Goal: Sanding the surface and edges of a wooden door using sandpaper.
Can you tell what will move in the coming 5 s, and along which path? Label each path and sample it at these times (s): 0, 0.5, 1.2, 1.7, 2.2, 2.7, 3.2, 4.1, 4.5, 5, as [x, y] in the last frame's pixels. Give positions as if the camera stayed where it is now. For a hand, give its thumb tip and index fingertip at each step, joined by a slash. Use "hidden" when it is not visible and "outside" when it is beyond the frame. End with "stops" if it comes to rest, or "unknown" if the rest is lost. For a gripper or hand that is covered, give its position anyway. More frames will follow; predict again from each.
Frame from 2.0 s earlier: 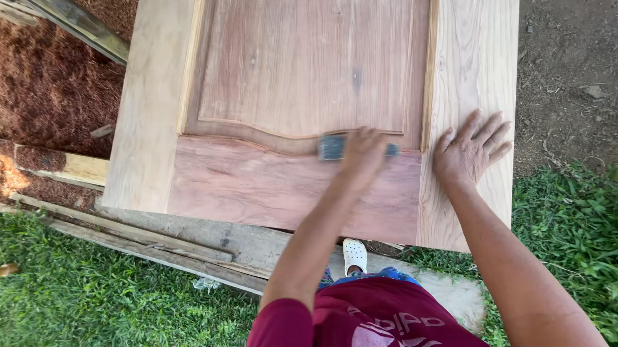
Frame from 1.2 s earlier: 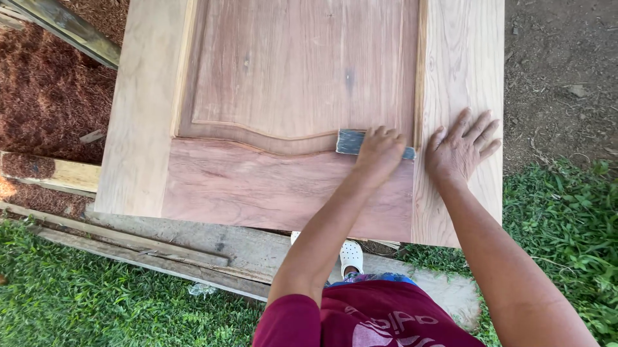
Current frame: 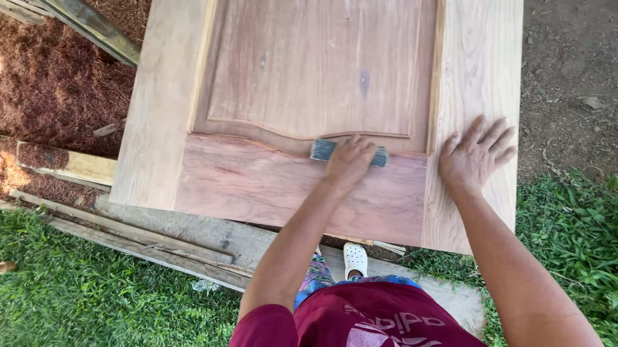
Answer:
dark blue-gray sandpaper: [349, 153] [249, 146] [241, 155] [242, 162] [232, 163] [323, 158] [329, 157] [347, 153] [339, 156] [259, 160]
left hand: [359, 158]/[372, 147] [265, 155]/[275, 150] [254, 161]/[265, 153] [251, 164]/[263, 153] [253, 161]/[252, 159] [335, 153]/[344, 149] [338, 149]/[349, 142] [363, 148]/[369, 143] [349, 156]/[363, 140] [272, 165]/[286, 153]
right hand: [457, 135]/[487, 116] [462, 138]/[492, 119] [473, 146]/[504, 126] [473, 143]/[498, 123] [463, 138]/[490, 118] [453, 136]/[478, 116] [448, 133]/[473, 111] [442, 138]/[468, 116] [451, 140]/[477, 119] [459, 150]/[488, 132]

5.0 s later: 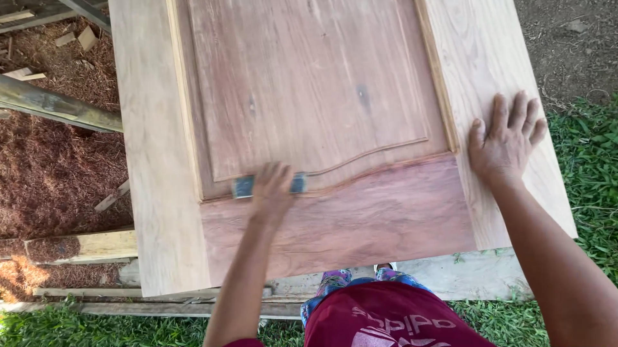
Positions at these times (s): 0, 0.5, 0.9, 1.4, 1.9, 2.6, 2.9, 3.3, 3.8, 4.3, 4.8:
dark blue-gray sandpaper: [269, 185] [343, 167] [328, 177] [319, 182] [397, 145] [317, 182] [322, 180] [335, 183] [350, 184] [348, 188] [345, 188]
left hand: [284, 185]/[295, 170] [356, 159]/[362, 155] [342, 168]/[347, 159] [338, 176]/[340, 165] [410, 138]/[417, 132] [331, 171]/[334, 165] [342, 176]/[341, 168] [350, 173]/[357, 165] [366, 170]/[369, 168] [361, 175]/[366, 170] [357, 178]/[364, 172]

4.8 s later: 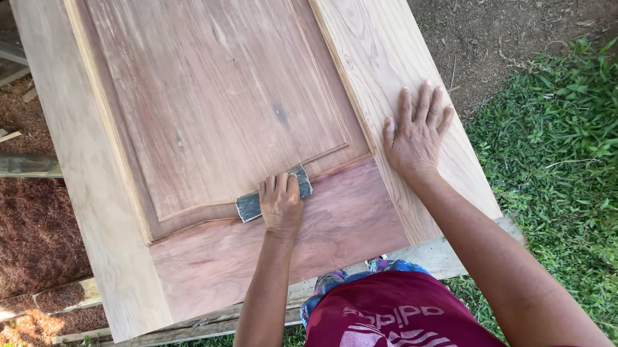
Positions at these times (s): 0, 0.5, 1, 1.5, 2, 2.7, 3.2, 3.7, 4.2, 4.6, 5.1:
dark blue-gray sandpaper: [274, 195] [290, 181] [288, 179] [308, 170] [223, 204] [215, 196] [168, 194] [176, 199] [168, 197] [171, 228] [180, 231]
left hand: [286, 184]/[292, 178] [302, 166]/[312, 159] [301, 166]/[307, 156] [322, 150]/[327, 146] [243, 200]/[246, 186] [232, 188]/[232, 177] [191, 179]/[198, 183] [188, 191]/[196, 181] [189, 182]/[188, 178] [184, 226]/[184, 216] [196, 244]/[193, 226]
right hand: [389, 119]/[408, 90] [390, 118]/[409, 89] [390, 118]/[410, 87] [390, 117]/[410, 87] [389, 119]/[410, 85] [402, 119]/[426, 88] [331, 162]/[351, 133] [328, 164]/[348, 138] [333, 164]/[349, 149] [347, 156]/[364, 143] [350, 153]/[369, 138]

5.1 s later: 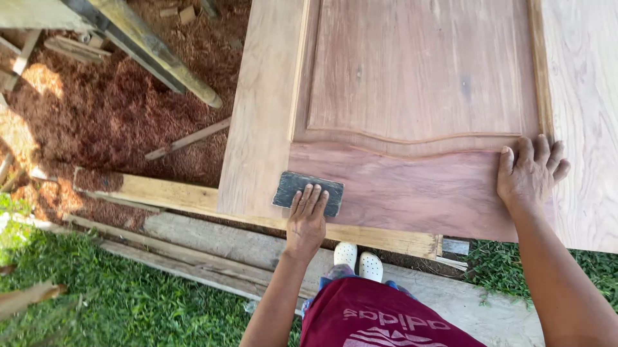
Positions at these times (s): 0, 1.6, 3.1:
dark blue-gray sandpaper: [308, 194] [355, 120] hidden
left hand: [320, 210]/[324, 192] [240, 235]/[240, 235] [245, 113]/[252, 106]
right hand: [506, 152]/[523, 142] [346, 146]/[353, 125] unknown

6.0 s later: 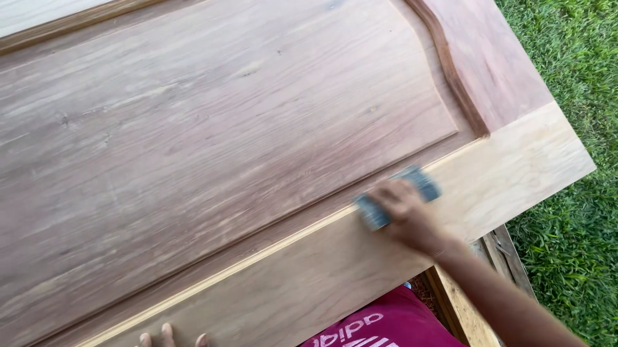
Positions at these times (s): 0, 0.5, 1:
dark blue-gray sandpaper: [397, 198] [428, 186] [297, 249]
right hand: [372, 216]/[362, 194] [410, 191]/[400, 179] [289, 257]/[270, 248]

